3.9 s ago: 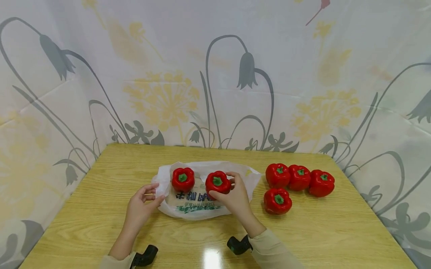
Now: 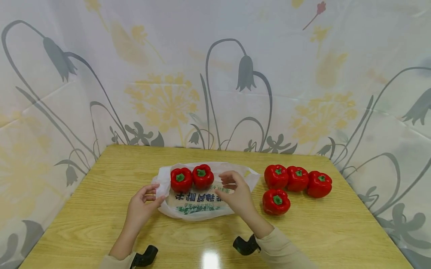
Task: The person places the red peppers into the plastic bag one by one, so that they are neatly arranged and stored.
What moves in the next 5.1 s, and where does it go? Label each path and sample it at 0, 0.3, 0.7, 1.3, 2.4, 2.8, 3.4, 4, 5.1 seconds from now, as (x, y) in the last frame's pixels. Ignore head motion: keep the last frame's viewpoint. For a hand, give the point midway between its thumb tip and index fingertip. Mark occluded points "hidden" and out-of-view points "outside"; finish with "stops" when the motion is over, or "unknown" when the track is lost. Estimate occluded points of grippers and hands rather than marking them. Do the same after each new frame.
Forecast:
right hand: (219, 183) (225, 184) (232, 186) (246, 188) (264, 190) (269, 191) (274, 194) (276, 198) (277, 203)

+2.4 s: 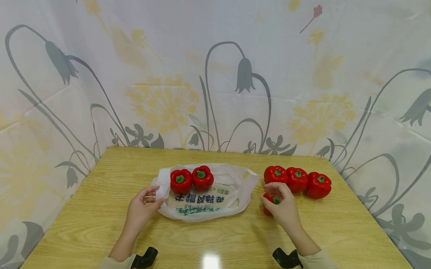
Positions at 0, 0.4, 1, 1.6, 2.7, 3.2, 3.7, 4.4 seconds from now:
red bell pepper: (274, 203) (274, 203) (274, 203) (275, 203) (275, 202) (274, 199) (272, 196) (266, 195)
right hand: (264, 191) (268, 192) (274, 195) (276, 199) (276, 204) (275, 200) (274, 198) (269, 197)

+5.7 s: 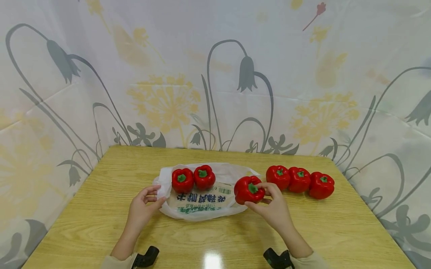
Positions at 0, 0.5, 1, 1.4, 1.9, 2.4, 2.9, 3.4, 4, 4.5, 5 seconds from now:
red bell pepper: (249, 191) (243, 188) (235, 183) (231, 179) (227, 174) stops
right hand: (252, 193) (244, 190) (236, 186) (233, 181) (228, 176) (226, 177) (229, 175) (232, 175) (240, 183) (255, 188) (271, 191)

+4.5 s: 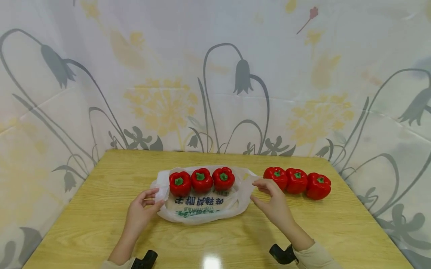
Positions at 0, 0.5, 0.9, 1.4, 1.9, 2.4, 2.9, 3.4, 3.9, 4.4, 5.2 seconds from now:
right hand: (253, 190) (269, 193) (278, 194) (287, 195) (299, 200) (310, 200) (322, 199) (327, 194) (326, 189) (323, 184) (322, 183)

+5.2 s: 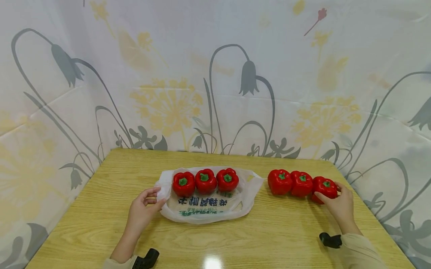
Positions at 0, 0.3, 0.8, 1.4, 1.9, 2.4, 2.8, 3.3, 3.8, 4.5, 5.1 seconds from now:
red bell pepper: (325, 190) (326, 190) (330, 190) (330, 191) (326, 192) (316, 193) (306, 193) (296, 192) (286, 192) (259, 192) (237, 194)
right hand: (328, 186) (329, 187) (335, 186) (335, 187) (330, 189) (320, 189) (311, 189) (301, 188) (290, 188) (264, 189) (242, 191)

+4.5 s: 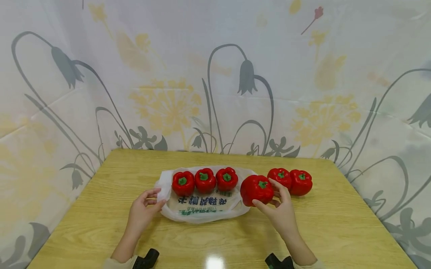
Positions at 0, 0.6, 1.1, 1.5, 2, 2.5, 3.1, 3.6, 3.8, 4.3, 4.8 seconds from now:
red bell pepper: (257, 191) (235, 193) (223, 193) (210, 196) (197, 199) (192, 197) (181, 202) stops
right hand: (262, 188) (240, 190) (226, 190) (214, 193) (201, 197) (194, 196) (188, 201) (188, 201) (190, 199) (195, 198) (202, 197)

